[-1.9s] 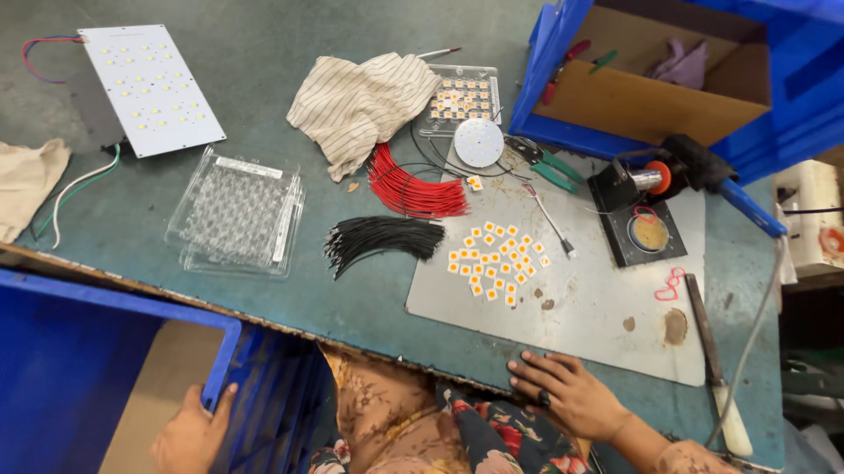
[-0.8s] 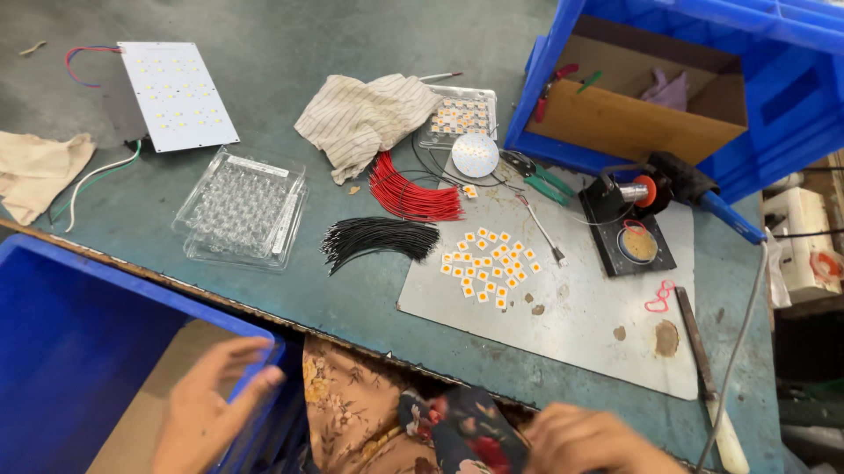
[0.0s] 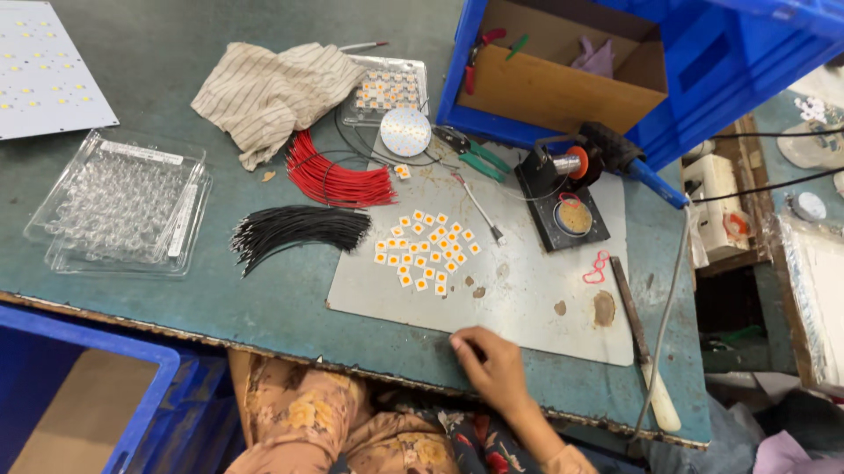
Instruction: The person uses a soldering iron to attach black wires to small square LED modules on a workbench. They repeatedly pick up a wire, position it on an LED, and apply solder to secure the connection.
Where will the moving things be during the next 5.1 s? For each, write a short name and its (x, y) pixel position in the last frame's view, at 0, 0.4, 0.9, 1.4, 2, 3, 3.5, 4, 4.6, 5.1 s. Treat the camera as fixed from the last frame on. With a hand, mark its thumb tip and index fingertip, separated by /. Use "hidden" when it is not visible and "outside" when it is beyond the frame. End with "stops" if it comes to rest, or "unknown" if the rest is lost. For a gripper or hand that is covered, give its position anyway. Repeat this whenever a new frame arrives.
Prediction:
bundle of black wires: (301, 226) (301, 226) (301, 226) (301, 226) (301, 226) (301, 226) (301, 226) (301, 226) (328, 220) (315, 227)
left hand: (376, 391)/(372, 378) (347, 382)/(341, 371) (329, 357)/(323, 347) (331, 331)/(325, 321) (381, 296)/(378, 283) (391, 399)/(421, 377) (361, 368)/(357, 351) (366, 229)/(363, 215) (339, 238)/(331, 196) (321, 235)/(324, 211)
right hand: (453, 333)/(454, 330) (464, 339)/(466, 337) (466, 337)/(468, 336) (468, 334)/(472, 334) (470, 329)/(476, 330) (441, 324)/(440, 325) (460, 314)/(460, 315) (488, 282)/(487, 278) (568, 254)/(563, 253) (568, 249)/(563, 249)

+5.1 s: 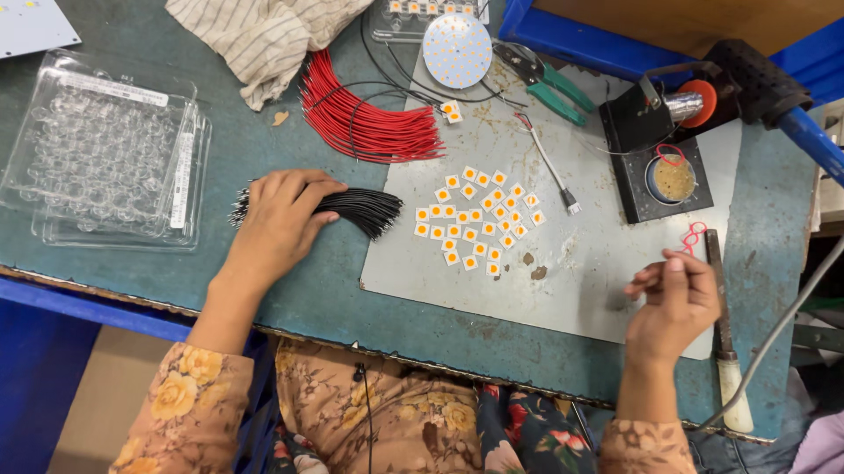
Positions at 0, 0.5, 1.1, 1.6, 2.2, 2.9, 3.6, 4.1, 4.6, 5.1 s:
blue soldering iron: (796, 124) (796, 124) (790, 122) (785, 131) (803, 266) (717, 270) (687, 277) (686, 287) (664, 312) (643, 328)
bundle of black wires: (327, 204) (307, 199) (298, 202) (296, 207) (275, 210) stops
black wire: hidden hidden hidden hidden hidden hidden hidden (333, 201) (353, 282) (339, 291)
left hand: (337, 217)/(339, 185) (326, 216)/(323, 181) (440, 318)/(442, 301) (315, 224)/(315, 197) (426, 283)/(425, 257) (337, 212)/(329, 190) (346, 212)/(339, 193) (345, 204)/(338, 199) (392, 272)/(386, 265) (366, 278)/(365, 273)
right hand: (677, 256)/(669, 253) (618, 255)/(605, 252) (811, 150)/(790, 167) (802, 168)/(778, 169) (823, 335)/(774, 314) (758, 330)/(737, 300) (727, 325)/(706, 305) (728, 338)/(716, 314) (707, 353)/(700, 329) (667, 360)/(675, 340)

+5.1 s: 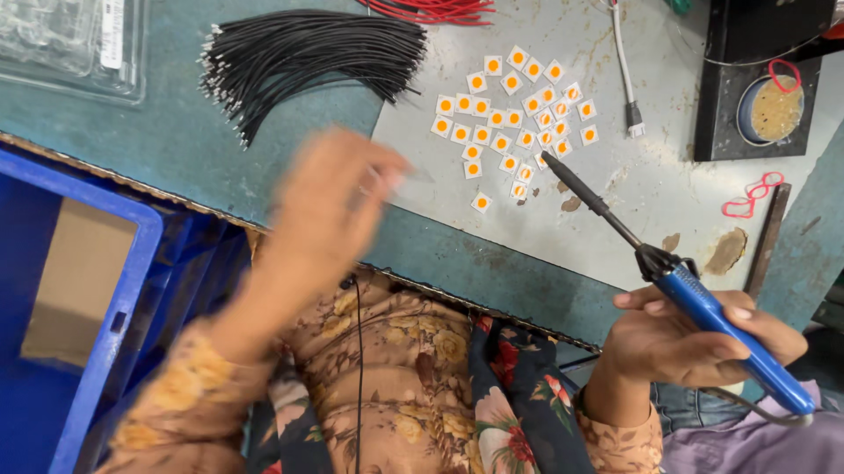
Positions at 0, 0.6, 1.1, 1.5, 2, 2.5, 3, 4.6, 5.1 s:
blue soldering iron: (670, 276) (656, 280) (591, 288) (582, 284) (579, 282) (574, 282) (581, 283) (589, 285) (581, 285)
black wire: (353, 178) (382, 185) (379, 193) stops
left hand: (392, 167)/(392, 159) (452, 220)/(450, 210) stops
right hand: (743, 343)/(747, 317) (730, 338)/(729, 314) (638, 342)/(666, 314) (622, 335)/(654, 305) (622, 335)/(651, 302) (617, 330)/(643, 299) (625, 338)/(656, 305) (632, 339)/(663, 306) (626, 341)/(652, 306)

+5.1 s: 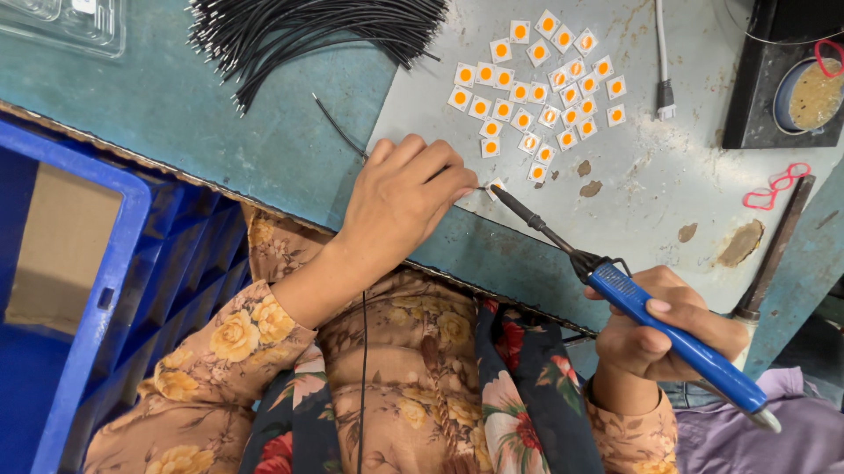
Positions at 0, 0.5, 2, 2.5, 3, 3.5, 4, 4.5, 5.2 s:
blue soldering iron: (603, 275) (596, 275) (599, 276) (603, 279) (597, 279) (593, 279) (621, 287) (612, 283) (705, 218)
black wire: (384, 167) (383, 168) (384, 168) (384, 168) (384, 168) (385, 168) (385, 170) (385, 168) outside
square LED module: (494, 188) (494, 188) (494, 188) (494, 188) (494, 188) (494, 188) (494, 188) (494, 188) outside
left hand: (462, 191)/(468, 188) (462, 190)/(468, 186) (464, 193)/(469, 189) (464, 194)/(469, 189) (464, 192)/(469, 188) (466, 195)/(468, 187) (466, 195)/(468, 185) (466, 196)/(468, 186) outside
right hand: (651, 341)/(678, 302) (642, 341)/(672, 303) (650, 343)/(676, 304) (650, 342)/(681, 304) (644, 339)/(672, 302) (632, 337)/(665, 306) (673, 350)/(707, 325) (663, 351)/(696, 318) (751, 286)/(740, 261)

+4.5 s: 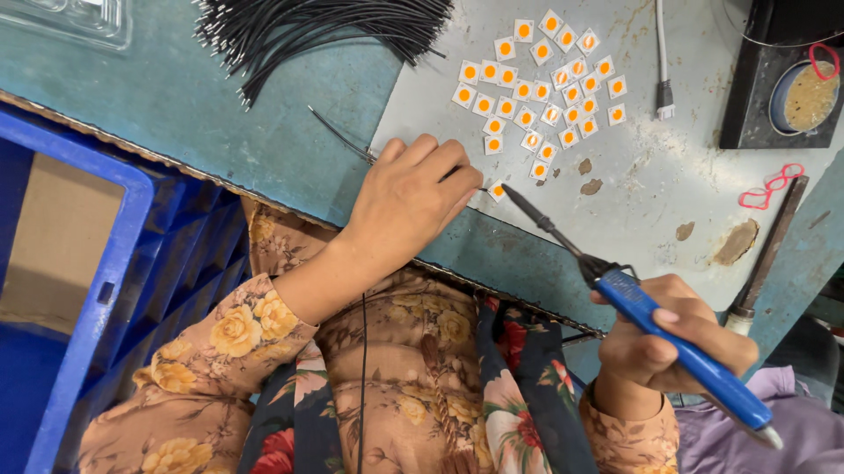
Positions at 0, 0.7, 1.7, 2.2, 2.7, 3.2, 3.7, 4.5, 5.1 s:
blue soldering iron: (611, 282) (702, 221) (709, 228) (712, 227) (708, 221) (707, 219) (726, 205) (704, 195) (702, 196)
black wire: (389, 169) outside hidden hidden hidden hidden hidden hidden hidden
square LED module: (497, 191) outside outside hidden hidden hidden hidden hidden hidden
black wire: hidden hidden hidden hidden hidden hidden (358, 35) (414, 147) (417, 160)
left hand: (468, 197)/(470, 187) outside (481, 153)/(480, 126) (477, 132)/(486, 105) (486, 125)/(465, 106) (376, 27)/(372, 5) (391, 50)/(387, 35) (481, 164)/(484, 146) (487, 177)/(479, 153)
right hand: (661, 347)/(693, 317) (747, 287)/(736, 263) (784, 293)/(750, 260) (783, 290)/(745, 257) (775, 284)/(741, 252) (766, 284)/(734, 249) (745, 261)/(747, 240) (731, 243)/(730, 223) (730, 239)/(728, 219)

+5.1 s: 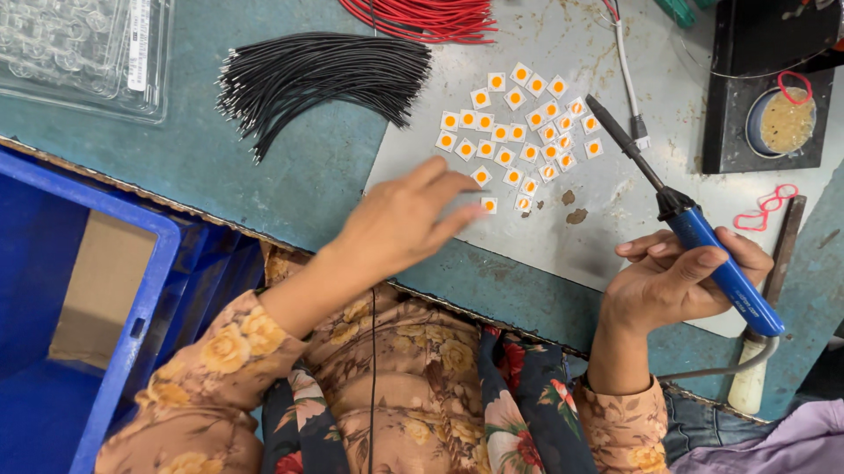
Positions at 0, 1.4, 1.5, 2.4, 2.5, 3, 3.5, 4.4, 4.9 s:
blue soldering iron: (686, 221) (666, 235) (651, 248) (587, 280) (586, 280) (588, 279) (584, 278) (579, 278) (569, 280)
left hand: (477, 215)/(469, 195) (463, 212)/(461, 201) (465, 217)/(463, 203) (463, 214)/(456, 207) stops
right hand: (714, 260)/(717, 242) (706, 270)/(709, 250) (691, 286)/(705, 264) (610, 320)/(644, 291) (610, 318)/(642, 288) (613, 317)/(645, 287) (608, 313)/(640, 285) (602, 313)/(634, 285) (580, 309)/(606, 290)

